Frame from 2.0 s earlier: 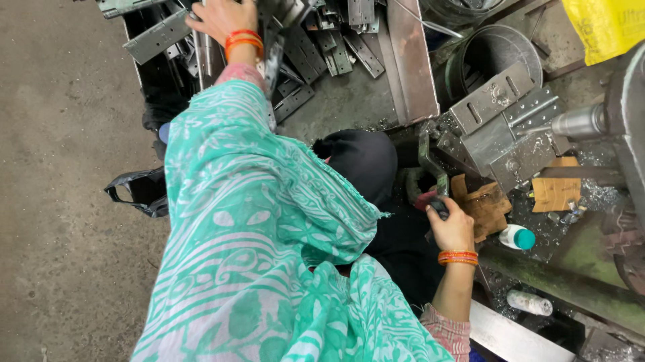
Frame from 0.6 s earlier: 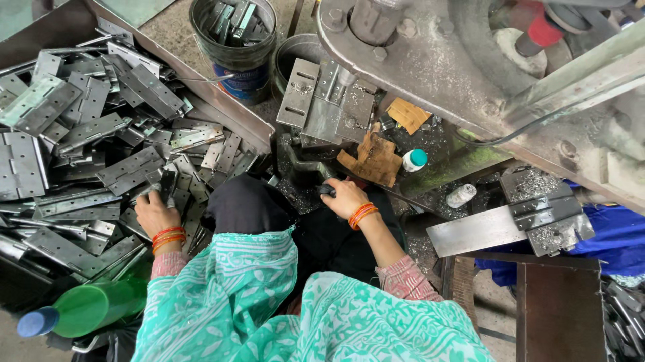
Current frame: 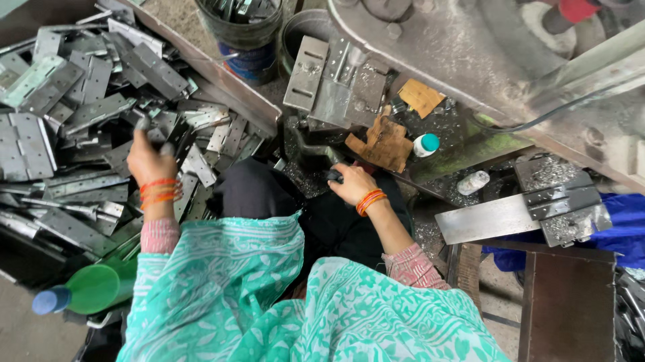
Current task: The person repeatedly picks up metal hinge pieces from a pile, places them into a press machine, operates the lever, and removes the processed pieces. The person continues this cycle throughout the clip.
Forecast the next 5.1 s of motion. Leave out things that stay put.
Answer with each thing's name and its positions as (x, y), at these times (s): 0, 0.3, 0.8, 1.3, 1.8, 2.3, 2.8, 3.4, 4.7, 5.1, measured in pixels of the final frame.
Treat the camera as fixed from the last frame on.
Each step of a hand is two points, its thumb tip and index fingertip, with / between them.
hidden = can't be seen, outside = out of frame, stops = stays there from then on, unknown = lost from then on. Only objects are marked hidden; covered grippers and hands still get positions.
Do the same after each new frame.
press lever with black grip: (322, 153) (320, 153) (325, 159) (325, 166) (323, 172) (324, 177) (325, 163) (327, 158) (326, 175) (328, 157)
steel butt hinge: (173, 139) (286, 104) (334, 80) (336, 74) (336, 72) (337, 65) (340, 73) (340, 70) (345, 64) (339, 66)
left hand: (168, 146)/(149, 121) (272, 98)/(256, 67) (318, 128)/(318, 109) (317, 123)/(322, 109) (319, 118)/(318, 111) (324, 105)/(321, 103) (329, 97)/(327, 95) (331, 98)/(326, 97) (337, 88)/(332, 85) (331, 95)/(327, 93)
right hand: (330, 183)/(332, 169) (330, 183)/(333, 171) (327, 185)/(331, 172) (326, 197)/(331, 178) (324, 200)/(327, 180) (318, 212)/(320, 193) (327, 192)/(332, 173) (329, 188)/(335, 171) (321, 211)/(322, 192) (333, 188)/(337, 169)

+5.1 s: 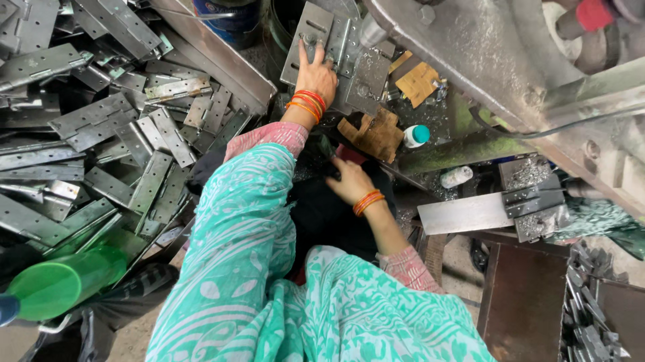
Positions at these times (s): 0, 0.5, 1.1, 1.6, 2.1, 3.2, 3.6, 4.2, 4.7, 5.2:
press lever with black grip: (324, 149) (329, 154) (331, 157) (331, 157) (331, 157) (331, 167) (324, 156) (337, 159) (332, 172) (332, 158)
steel butt hinge: (343, 48) (337, 87) (349, 94) (343, 105) (331, 85) (347, 60) (336, 76) (356, 61) (356, 58) (351, 54)
left hand: (332, 81)/(326, 77) (329, 112)/(323, 105) (333, 91)/(331, 83) (318, 99)/(319, 75) (320, 114)/(320, 100) (334, 90)/(330, 83) (329, 98)/(323, 90) (346, 88)/(341, 80) (346, 89)/(342, 83) (340, 85)/(333, 80)
right hand: (329, 183)/(334, 162) (330, 186)/(333, 169) (357, 137)/(366, 119) (364, 132)/(368, 122) (335, 149)/(338, 129) (323, 202)/(329, 178) (328, 197)/(332, 177) (335, 196)/(341, 174) (326, 205)/(328, 185) (336, 192)/(341, 170)

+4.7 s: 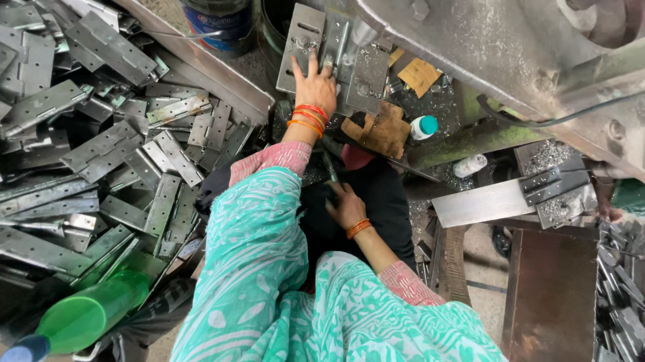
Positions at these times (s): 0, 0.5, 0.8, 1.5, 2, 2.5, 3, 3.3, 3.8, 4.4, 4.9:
press lever with black grip: (330, 168) (327, 154) (326, 170) (300, 159) (306, 146) (309, 149) stops
steel butt hinge: hidden hidden hidden (148, 179) (155, 192) (137, 182) (132, 178) (139, 177) (139, 175) (129, 185) (142, 178)
left hand: (333, 82)/(329, 76) (327, 78)/(320, 73) (332, 75)/(323, 65) (169, 200)/(158, 189) (162, 206)/(143, 194) (149, 203)/(128, 191) (125, 180)/(109, 172) (146, 198)/(131, 179) (145, 193)/(126, 185) (124, 198)/(110, 191) (139, 193)/(125, 185)
right hand: (327, 202)/(326, 182) (335, 188)/(338, 165) (323, 204)/(324, 183) (316, 188)/(319, 170) (324, 180)/(325, 163) (323, 186)/(324, 169) stops

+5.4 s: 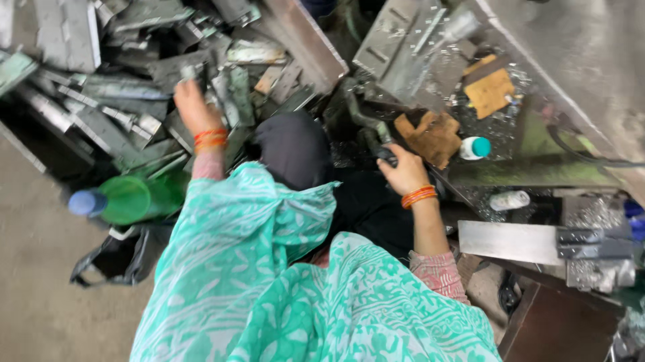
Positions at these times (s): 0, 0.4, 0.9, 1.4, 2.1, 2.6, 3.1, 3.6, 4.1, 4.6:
press lever with black grip: (374, 125) (365, 120) (368, 120) (376, 123) (391, 130) (390, 128) (376, 146) (379, 130) (377, 137) (374, 142)
steel butt hinge: (214, 90) (216, 83) (215, 84) (342, 25) (424, 47) (429, 39) (427, 44) (426, 35) (423, 43) (428, 34)
left hand: (208, 106)/(198, 83) (235, 106)/(225, 86) (228, 104)/(223, 83) (339, 49)/(329, 11) (384, 101)/(403, 88) (385, 93)/(405, 87) (387, 99)/(410, 87) (398, 75)/(393, 71) (402, 71)/(397, 70) (409, 65)/(408, 58)
right hand: (378, 161)/(385, 146) (377, 154)/(382, 140) (376, 156)/(382, 141) (376, 160)/(383, 144) (376, 164)/(389, 147) (376, 167)/(387, 146) (357, 185)/(363, 166) (371, 167)/(381, 150) (367, 175)/(377, 154) (357, 179)/(363, 161)

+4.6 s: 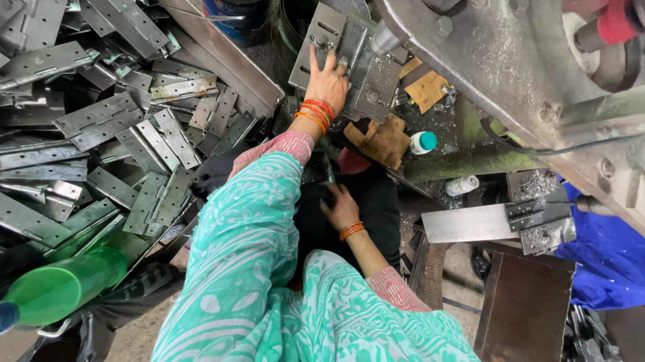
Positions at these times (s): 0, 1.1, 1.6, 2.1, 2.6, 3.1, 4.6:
press lever with black grip: (329, 169) (331, 160) (335, 164) (341, 163) (341, 163) (341, 163) (335, 167)
steel butt hinge: (356, 52) (355, 45) (345, 86) (364, 93) (347, 102) (348, 83) (357, 63)
left hand: (345, 85)/(342, 77) (344, 81)/(341, 75) (338, 120)/(332, 111) (344, 91)/(343, 83) (326, 85)/(323, 63) (333, 120)/(334, 103) (346, 92)/(342, 90)
right hand: (321, 204)/(323, 185) (330, 193)/(335, 173) (334, 188)/(338, 169) (372, 137)/(380, 120) (364, 131)/(367, 121) (350, 162)/(355, 143) (337, 197)/(342, 176)

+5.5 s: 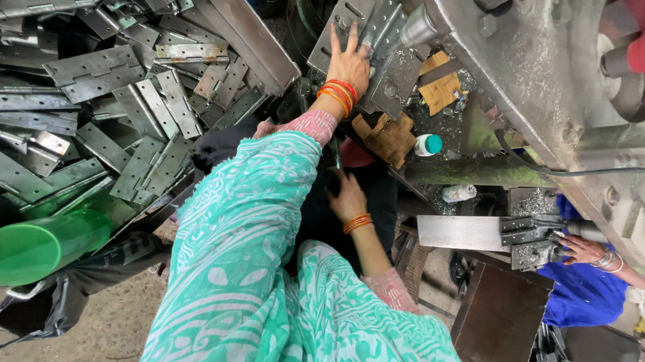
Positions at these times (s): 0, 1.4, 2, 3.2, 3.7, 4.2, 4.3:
press lever with black grip: (337, 158) (325, 139) (339, 148) (330, 161) (339, 145) stops
steel butt hinge: hidden (136, 49) (358, 80) (375, 44) (375, 46) stops
left hand: (371, 70)/(361, 60) (143, 72)/(127, 40) (351, 75)/(354, 52) (352, 99)/(351, 85) (356, 86)/(352, 79) (359, 81)/(356, 73) (359, 83)/(356, 74)
right hand: (327, 190)/(334, 168) (331, 174)/(336, 156) (332, 178)/(341, 158) (317, 194)/(323, 174) (339, 175)/(346, 155) (335, 178)/(342, 157) (339, 174)/(346, 155)

